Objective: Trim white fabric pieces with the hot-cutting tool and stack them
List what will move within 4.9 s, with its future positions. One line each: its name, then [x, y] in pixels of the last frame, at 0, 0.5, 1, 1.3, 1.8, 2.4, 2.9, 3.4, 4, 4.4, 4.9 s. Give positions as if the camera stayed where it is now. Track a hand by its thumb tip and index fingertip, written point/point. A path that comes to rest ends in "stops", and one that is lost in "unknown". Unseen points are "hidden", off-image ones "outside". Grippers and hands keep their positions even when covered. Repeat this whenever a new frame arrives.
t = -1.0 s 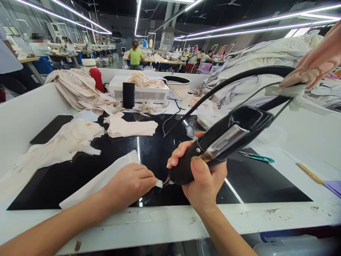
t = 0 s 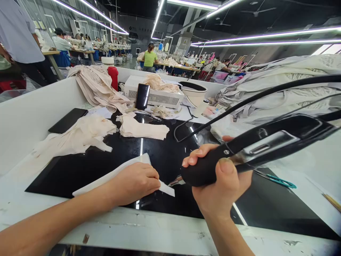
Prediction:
black hot-cutting tool: [250, 149] [227, 146] [240, 152] [245, 153] [244, 156] [247, 160] [244, 157] [232, 146] [207, 142] [204, 139] [200, 138]
white fabric piece: [118, 174] [119, 173] [118, 173] [118, 172] [118, 172] [118, 173] [145, 180] [142, 206] [137, 200] stops
right hand: [216, 152]/[224, 139] [195, 149]/[206, 138] [208, 153]/[217, 143] [208, 154]/[219, 142] [209, 159]/[215, 144] [215, 164]/[223, 149] [212, 158]/[220, 146] [205, 145]/[212, 146] [185, 141]/[194, 142] [183, 138]/[190, 138] [178, 139]/[186, 142]

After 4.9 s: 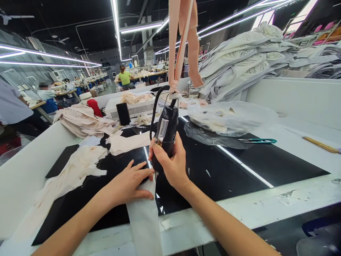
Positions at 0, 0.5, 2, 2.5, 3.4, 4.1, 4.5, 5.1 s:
black hot-cutting tool: [166, 135] [167, 141] [180, 141] [202, 145] [184, 124] [180, 129] [186, 131] [190, 132]
white fabric piece: [144, 215] [143, 216] [133, 202] [137, 206] [142, 210] [139, 210] [138, 209] [134, 211]
left hand: [151, 197]/[151, 184] [152, 199]/[153, 183] [134, 179]/[144, 181] [139, 177]/[146, 182] [141, 183]/[150, 183] [138, 182]/[148, 184] [137, 182]/[146, 185] [138, 183]/[150, 183]
right hand: [150, 143]/[159, 142] [150, 148]/[158, 146] [146, 148]/[160, 140] [159, 155]/[172, 139] [138, 135]/[153, 123] [138, 138]/[152, 127] [143, 139]/[156, 128] [148, 141]/[161, 130]

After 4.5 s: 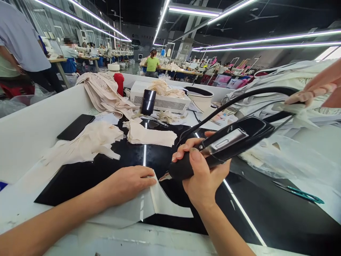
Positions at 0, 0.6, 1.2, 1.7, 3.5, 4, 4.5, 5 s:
black hot-cutting tool: [220, 147] [226, 152] [212, 153] [220, 158] [221, 162] [239, 151] [263, 138] [263, 138]
white fabric piece: [140, 205] [137, 207] [136, 209] [136, 209] [126, 195] [145, 201] [144, 189] [151, 134]
left hand: [145, 178]/[153, 184] [148, 181]/[159, 185] [147, 188]/[154, 194] [146, 189]/[155, 196] [149, 201]/[164, 208] [160, 194]/[158, 191] [160, 148]/[163, 148] [143, 119]/[141, 116]
right hand: [187, 144]/[205, 136] [197, 150]/[212, 141] [185, 152]/[203, 148] [195, 158]/[213, 149] [197, 162]/[213, 158] unknown

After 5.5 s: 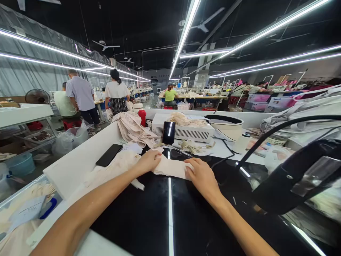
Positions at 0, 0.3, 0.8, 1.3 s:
white fabric piece: [169, 167] [177, 167] stops
left hand: [163, 159]/[160, 154] [136, 150]/[134, 146] [118, 162]/[115, 163] [113, 178]/[126, 179]
right hand: [187, 166]/[181, 164] [179, 183]/[173, 182] [166, 196]/[161, 199] [162, 202]/[156, 207]

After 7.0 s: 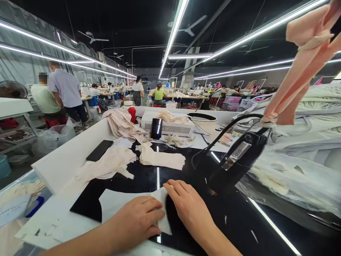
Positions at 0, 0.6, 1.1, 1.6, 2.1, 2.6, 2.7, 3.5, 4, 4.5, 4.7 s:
black hot-cutting tool: [238, 161] [238, 161] [257, 174] [240, 168] [261, 202] [252, 198] [251, 198] stops
white fabric piece: [133, 203] [136, 203] [141, 203] [145, 205] stops
left hand: [161, 232]/[164, 218] [163, 254]/[169, 221] outside/[178, 227] [175, 252]/[183, 223] [180, 234]/[174, 241] [181, 232]/[178, 242] [182, 231]/[179, 241] [174, 222]/[181, 234] [174, 231]/[182, 233] [174, 229]/[180, 229] [174, 227]/[180, 229]

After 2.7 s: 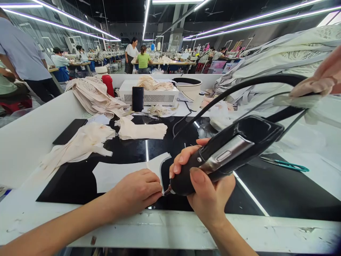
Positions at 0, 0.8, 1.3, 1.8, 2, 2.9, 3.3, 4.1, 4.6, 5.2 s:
black hot-cutting tool: [225, 154] [224, 154] [224, 153] [224, 153] [224, 153] [224, 150] [219, 150] [215, 149] [229, 157] [220, 141]
white fabric piece: [129, 175] [129, 174] [130, 175] [129, 174] [129, 174] [127, 174] [128, 174] [128, 174] [132, 182] [124, 186]
left hand: [162, 190]/[159, 197] [156, 184]/[161, 191] [156, 191]/[163, 191] [155, 189]/[161, 188] [155, 189]/[161, 188] [151, 190]/[160, 190] [154, 191]/[162, 190] [154, 192]/[164, 190] [147, 202]/[156, 207] [166, 191]/[170, 192]
right hand: [190, 164]/[199, 145] [189, 165]/[198, 145] [188, 163]/[198, 145] [188, 163]/[198, 144] [188, 163]/[197, 144] [186, 156]/[199, 141] [183, 155]/[198, 142] [181, 154]/[194, 142] [198, 161]/[205, 145] [197, 141]/[207, 140]

